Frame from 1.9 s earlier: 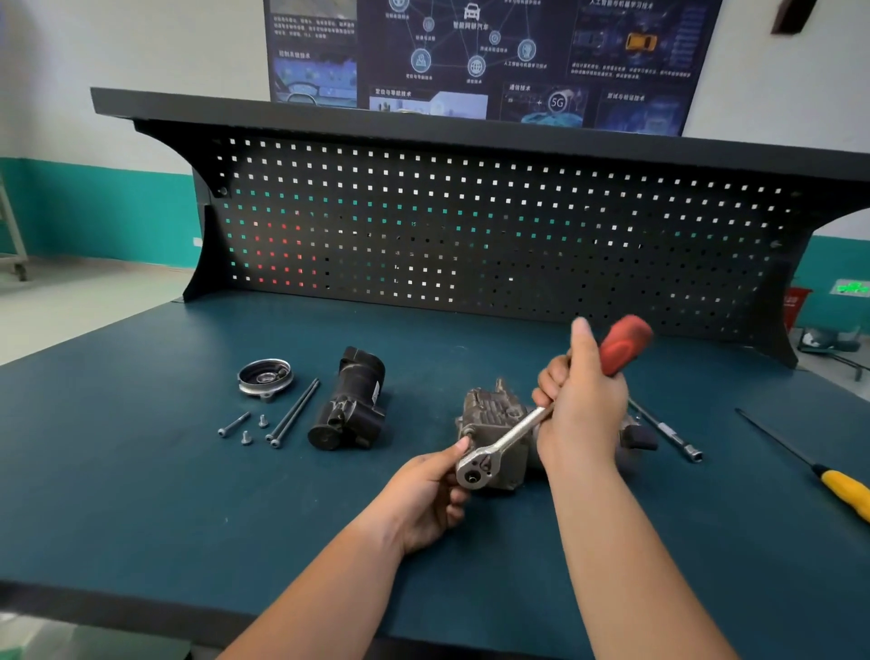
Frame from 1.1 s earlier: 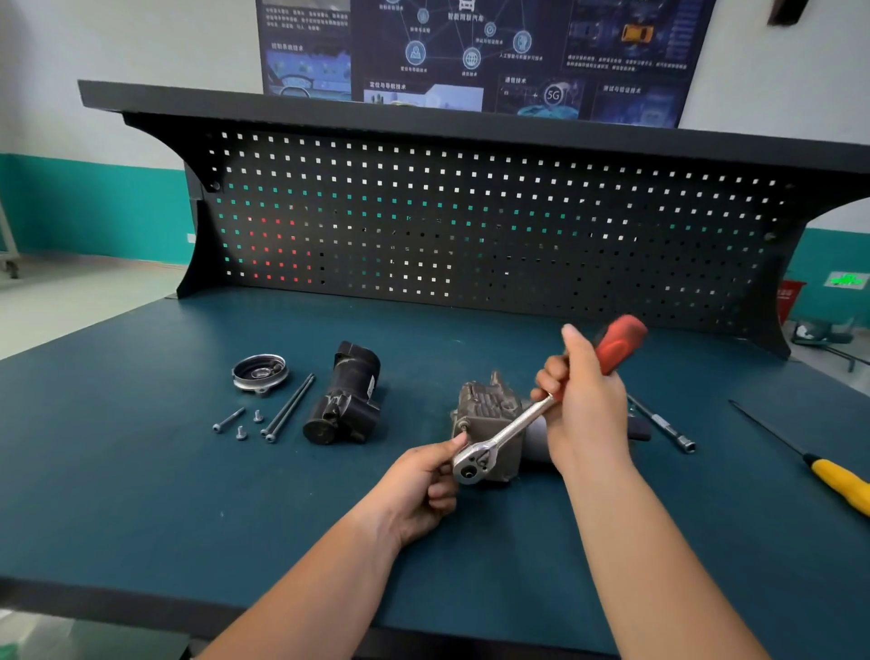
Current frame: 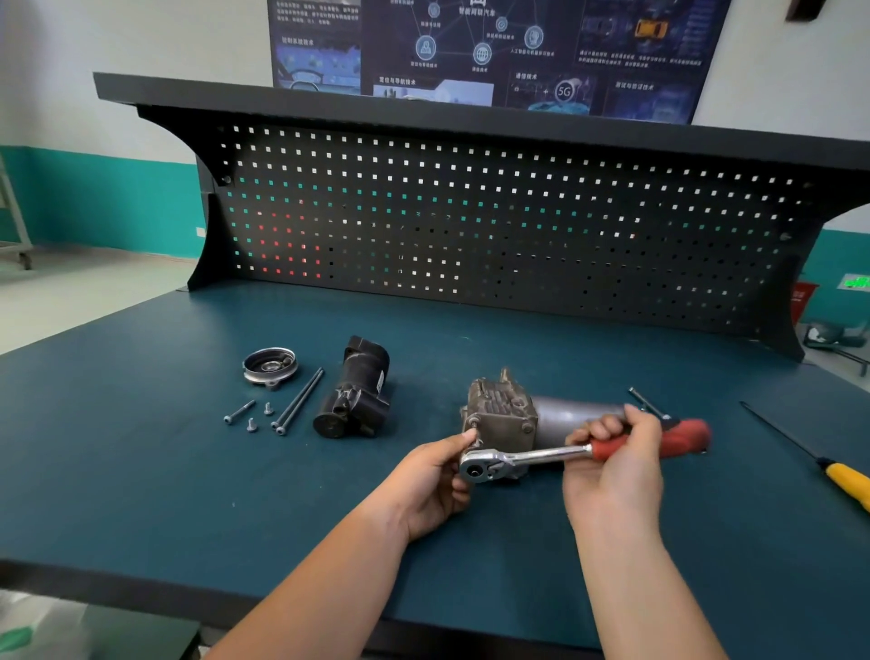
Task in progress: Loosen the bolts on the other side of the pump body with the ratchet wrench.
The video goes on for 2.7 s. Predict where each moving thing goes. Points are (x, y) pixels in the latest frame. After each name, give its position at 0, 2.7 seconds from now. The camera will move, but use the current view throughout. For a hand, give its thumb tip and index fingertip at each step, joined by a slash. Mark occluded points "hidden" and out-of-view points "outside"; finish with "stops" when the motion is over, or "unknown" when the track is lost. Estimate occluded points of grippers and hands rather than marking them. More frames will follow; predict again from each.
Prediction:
red-handled ratchet wrench: (578, 452) (419, 353)
left hand: (481, 437)/(478, 454) (460, 445)/(451, 448)
right hand: (617, 403)/(626, 421) (365, 320)/(397, 342)

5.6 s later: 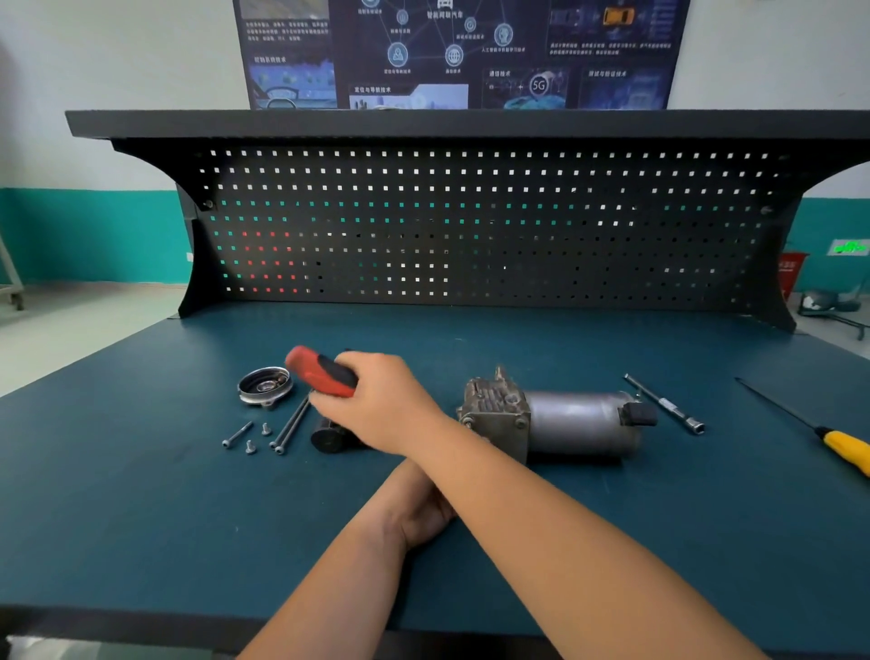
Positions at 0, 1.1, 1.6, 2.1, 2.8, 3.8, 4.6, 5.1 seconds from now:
red-handled ratchet wrench: (356, 389) (566, 456) (440, 362) (533, 392) (565, 434) (582, 440) (550, 414) (358, 397)
left hand: (459, 446)/(461, 455) (468, 444)/(492, 444) (470, 462)/(469, 460) (480, 449)/(494, 445) (451, 431)/(452, 433) (458, 434)/(453, 454) (484, 445)/(494, 467) (476, 448)/(490, 454)
right hand: (312, 394)/(339, 401) (617, 409)/(614, 435) (393, 326)/(417, 338) (535, 310)/(551, 328) (618, 381)/(614, 402) (630, 385)/(628, 405) (572, 337)/(583, 355) (324, 405)/(341, 403)

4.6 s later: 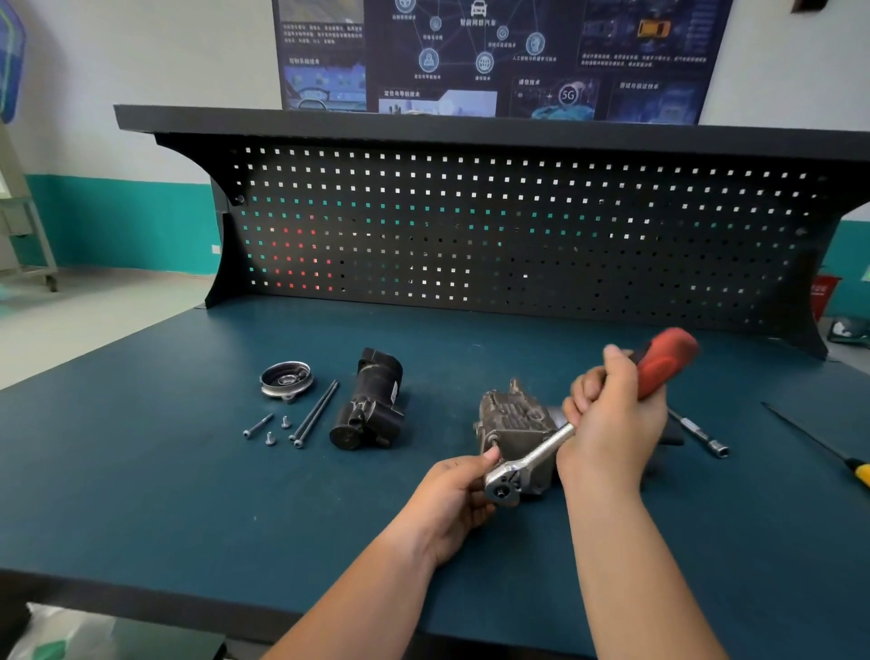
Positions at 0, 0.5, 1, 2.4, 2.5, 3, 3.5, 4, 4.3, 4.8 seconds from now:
red-handled ratchet wrench: (574, 426) (382, 397) (424, 382) (493, 363) (446, 366) (550, 398) (580, 500) (562, 404) (445, 367) (538, 389)
left hand: (503, 453)/(512, 476) (493, 456)/(508, 462) (498, 455)/(519, 458) (494, 463)/(509, 463) (496, 462)/(517, 459) (488, 452)/(508, 455) (489, 449)/(514, 452) (489, 453)/(513, 453) stops
right hand: (600, 350)/(612, 369) (349, 402)/(366, 401) (379, 368)/(398, 378) (451, 323)/(471, 333) (404, 338)/(426, 347) (555, 315)/(567, 329) (617, 472)/(612, 479) (571, 326)/(581, 340) (399, 341)/(423, 354) (528, 319)/(543, 328)

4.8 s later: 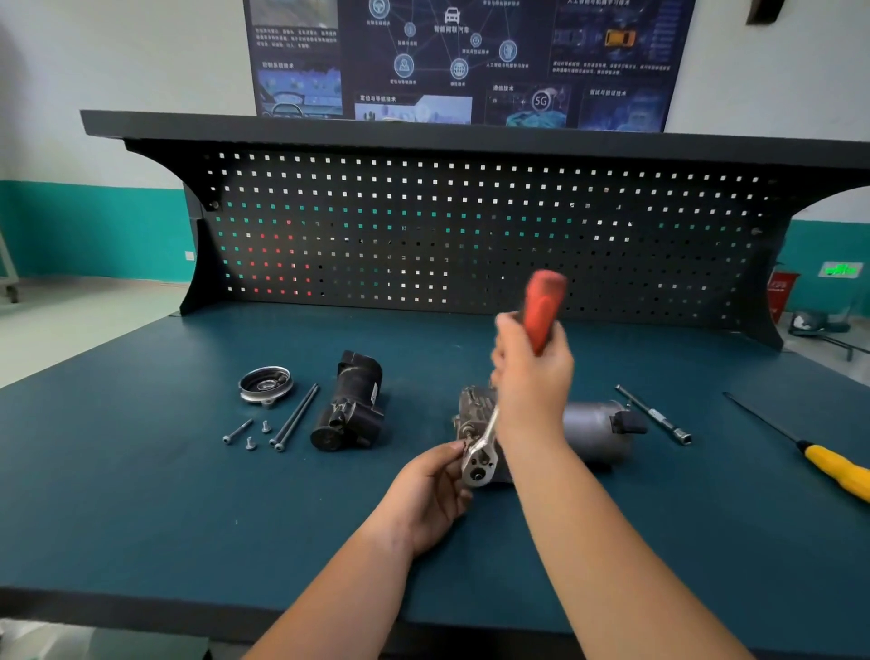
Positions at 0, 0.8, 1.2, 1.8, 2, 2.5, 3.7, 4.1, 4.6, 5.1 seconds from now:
red-handled ratchet wrench: (510, 384) (571, 454) (470, 360) (400, 382) (462, 365) (562, 480) (560, 474) (562, 470) (564, 465) (558, 469)
left hand: (471, 448)/(483, 446) (469, 456)/(487, 446) (470, 457)/(473, 452) (454, 457)/(465, 450) (468, 455)/(468, 457) (478, 458)/(489, 456) (469, 438)/(488, 450) (465, 436)/(486, 446) (476, 444)/(483, 457) (459, 435)/(464, 444)
right hand: (499, 317)/(512, 326) (607, 413)/(608, 423) (436, 332)/(448, 333) (360, 369)/(374, 372) (425, 335)/(430, 339) (597, 448)/(595, 455) (525, 449)/(517, 443) (504, 453)/(511, 459) (522, 445)/(520, 450) (519, 447)/(517, 450)

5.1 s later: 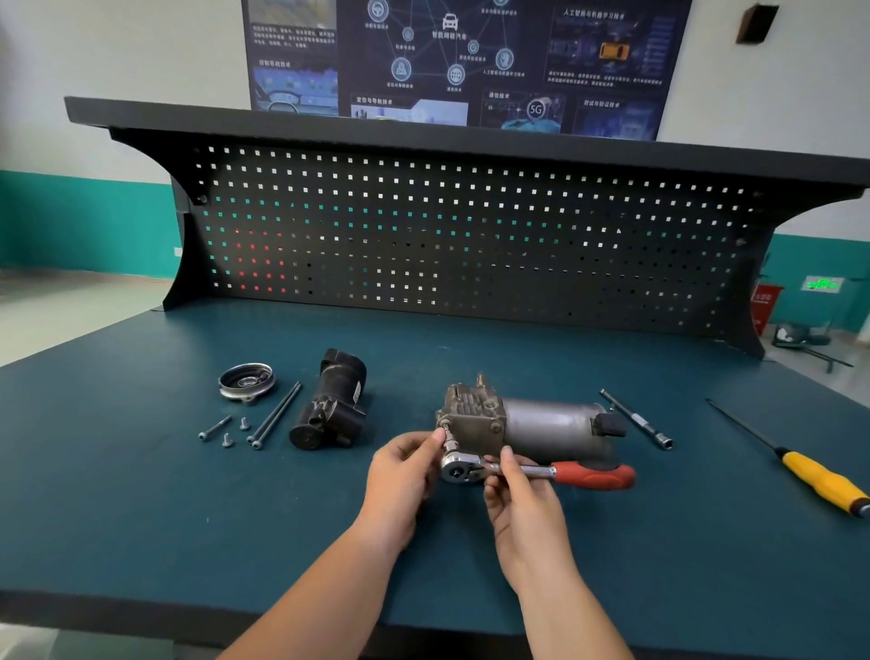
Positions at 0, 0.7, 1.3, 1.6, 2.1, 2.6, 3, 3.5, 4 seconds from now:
red-handled ratchet wrench: (538, 471) (551, 467) (549, 470) (543, 475) (548, 467) (540, 477) (550, 446) (415, 381) (427, 375)
left hand: (440, 436)/(445, 444) (448, 442)/(451, 414) (447, 432)/(452, 416) (440, 438)/(449, 416) (463, 445)/(452, 472) (459, 438)/(455, 464) (454, 439)/(465, 461) (448, 467)/(452, 464) (452, 460)/(463, 459)
right hand: (499, 448)/(498, 451) (508, 448)/(510, 453) (495, 456)/(498, 465) (510, 450)/(508, 451) (501, 452)/(503, 459) (572, 443)/(526, 440) (545, 418)/(554, 404) (396, 380)/(387, 366) (393, 348)/(393, 360)

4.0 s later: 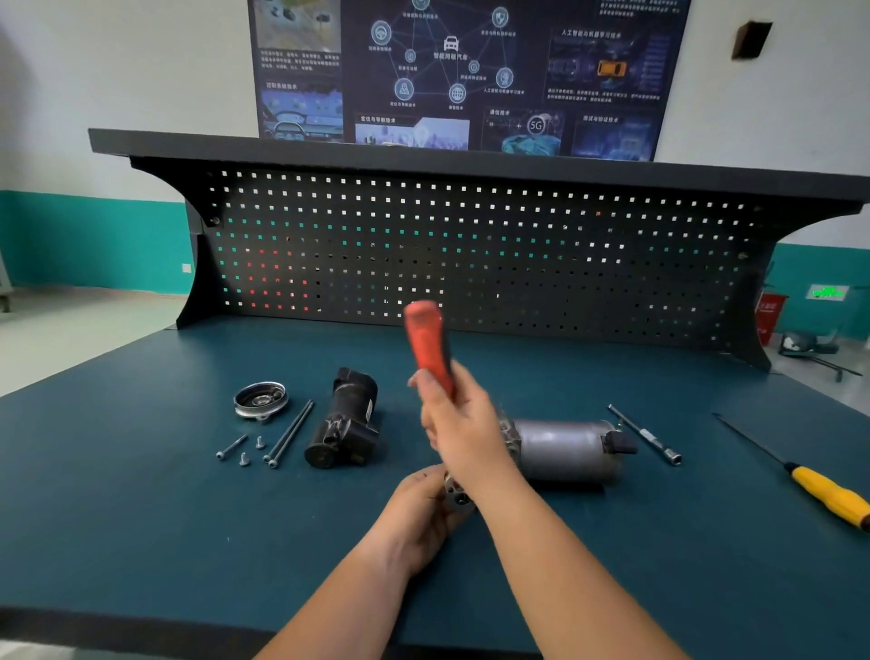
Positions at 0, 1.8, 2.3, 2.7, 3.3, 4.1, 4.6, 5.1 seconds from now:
red-handled ratchet wrench: (442, 397) (409, 401) (562, 457) (559, 453) (401, 399) (552, 438) (547, 435) (410, 395)
left hand: (465, 478)/(476, 477) (460, 480)/(470, 476) (467, 457)/(480, 469) (464, 459)/(476, 470) (470, 479)/(480, 482) (465, 463)/(473, 475) (463, 460)/(471, 471) (470, 480)/(476, 486)
right hand: (409, 372)/(409, 383) (343, 349)/(353, 341) (631, 395)/(633, 407) (623, 390)/(628, 400) (334, 356)/(343, 345) (601, 360)/(611, 371) (596, 357)/(606, 365) (346, 346)/(355, 337)

